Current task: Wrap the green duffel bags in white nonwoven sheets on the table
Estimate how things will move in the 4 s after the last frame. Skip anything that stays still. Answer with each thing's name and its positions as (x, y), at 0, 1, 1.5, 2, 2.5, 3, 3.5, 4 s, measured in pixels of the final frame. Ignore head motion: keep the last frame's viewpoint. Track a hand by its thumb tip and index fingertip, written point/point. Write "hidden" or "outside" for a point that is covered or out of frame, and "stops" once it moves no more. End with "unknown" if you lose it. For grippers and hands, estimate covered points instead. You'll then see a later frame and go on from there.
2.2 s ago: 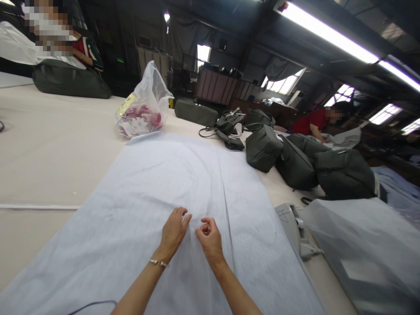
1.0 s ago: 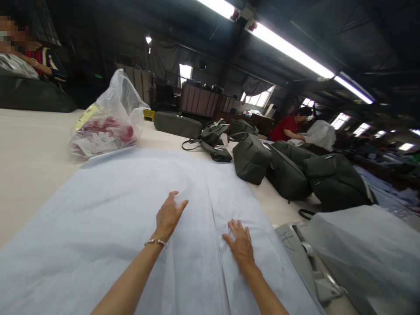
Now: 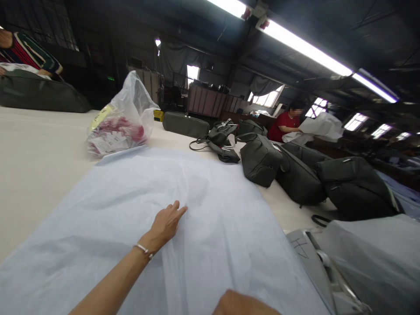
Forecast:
white nonwoven sheet: (167, 227) (165, 223) (169, 215) (171, 215) (175, 215) (173, 217) stops
left hand: (169, 220)/(184, 210) (177, 201)/(180, 192) (186, 193)/(187, 187) (181, 186)/(183, 189) (196, 190)/(195, 187) (184, 200)/(191, 192) (187, 209)/(191, 195) (195, 214)/(194, 198)

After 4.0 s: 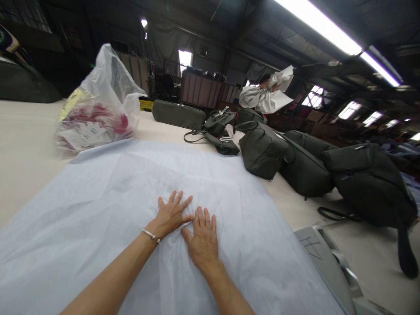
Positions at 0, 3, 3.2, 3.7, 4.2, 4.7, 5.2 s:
white nonwoven sheet: (164, 223) (157, 230) (157, 227) (150, 224) (149, 224) (151, 226) (156, 246)
strip of clear tape: hidden hidden (213, 189) (193, 182) (194, 185) hidden hidden
left hand: (192, 215)/(191, 197) (195, 217)/(191, 197) (195, 217)/(192, 197) (196, 217)/(192, 197) (197, 217)/(192, 197) (196, 217)/(192, 197) (191, 193)/(185, 176)

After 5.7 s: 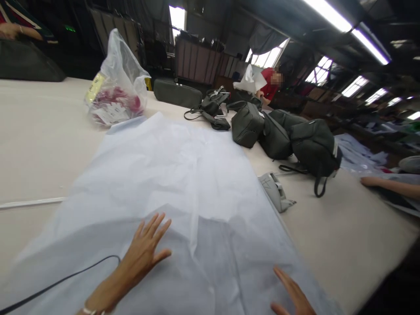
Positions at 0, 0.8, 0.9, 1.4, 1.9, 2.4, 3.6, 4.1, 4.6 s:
white nonwoven sheet: (174, 210) (156, 256) (155, 257) (150, 239) (148, 226) (161, 216) (188, 203) (172, 180) (173, 181)
left hand: (168, 246)/(170, 221) outside outside (169, 243)/(168, 221) (163, 241)/(163, 222) (158, 227)/(158, 226) (169, 173)/(162, 158) (157, 158)/(160, 157) (146, 147)/(134, 141)

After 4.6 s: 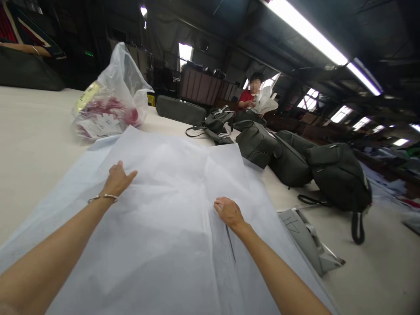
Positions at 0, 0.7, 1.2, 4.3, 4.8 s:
white nonwoven sheet: (167, 219) (176, 218) (173, 215) (169, 211) (173, 210)
left hand: (136, 170)/(121, 161) (199, 202)/(198, 208) (194, 190)/(200, 172) unknown
right hand: (217, 204)/(214, 204) (232, 225)/(233, 232) (201, 215)/(198, 223) (198, 184)/(197, 179) (215, 209)/(210, 201)

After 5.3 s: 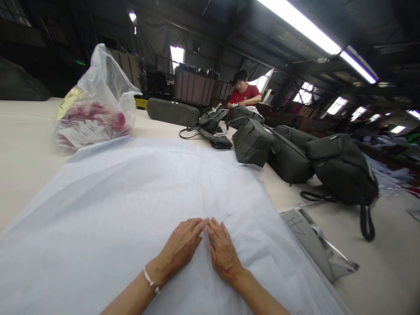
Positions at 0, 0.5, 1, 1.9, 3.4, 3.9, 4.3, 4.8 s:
white nonwoven sheet: (167, 223) (165, 229) (165, 228) (157, 217) (151, 221) (153, 223) (157, 229) (165, 240)
left hand: (196, 235)/(208, 221) (190, 227)/(205, 215) (201, 227)/(207, 222) (214, 280)/(217, 241) unknown
right hand: (213, 241)/(204, 223) (201, 252)/(197, 229) (210, 274)/(202, 252) (191, 150)/(193, 147) (197, 158)/(199, 157) (200, 157)/(201, 157) (195, 177)/(197, 167) (230, 251)/(222, 230)

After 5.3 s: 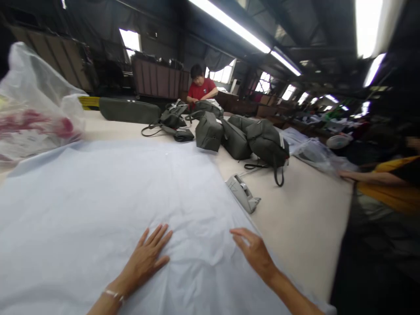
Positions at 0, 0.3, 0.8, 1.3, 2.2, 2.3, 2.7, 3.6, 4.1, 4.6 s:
white nonwoven sheet: (131, 223) (131, 223) (131, 223) (131, 223) (145, 243) (145, 243) (145, 243) (147, 240) (146, 241) (144, 241)
strip of clear tape: hidden (262, 197) (258, 201) (265, 213) (166, 213) (167, 213) (173, 205) (162, 214) (166, 213) hidden
left hand: (169, 256)/(174, 233) (168, 256)/(173, 232) (171, 258)/(175, 227) (169, 261)/(177, 230) (174, 263)/(177, 229) (174, 262)/(177, 229) (178, 256)/(177, 231) (170, 216)/(169, 217) (166, 221)/(166, 224) (167, 227)/(168, 224)
right hand: (237, 237)/(231, 233) (265, 194)/(262, 196) (257, 196)/(256, 198) (267, 210)/(270, 212) (168, 212)/(173, 210) (169, 212)/(173, 210) (173, 204)/(177, 203) (169, 225)/(167, 210) (184, 207)/(171, 208) (193, 187)/(182, 192)

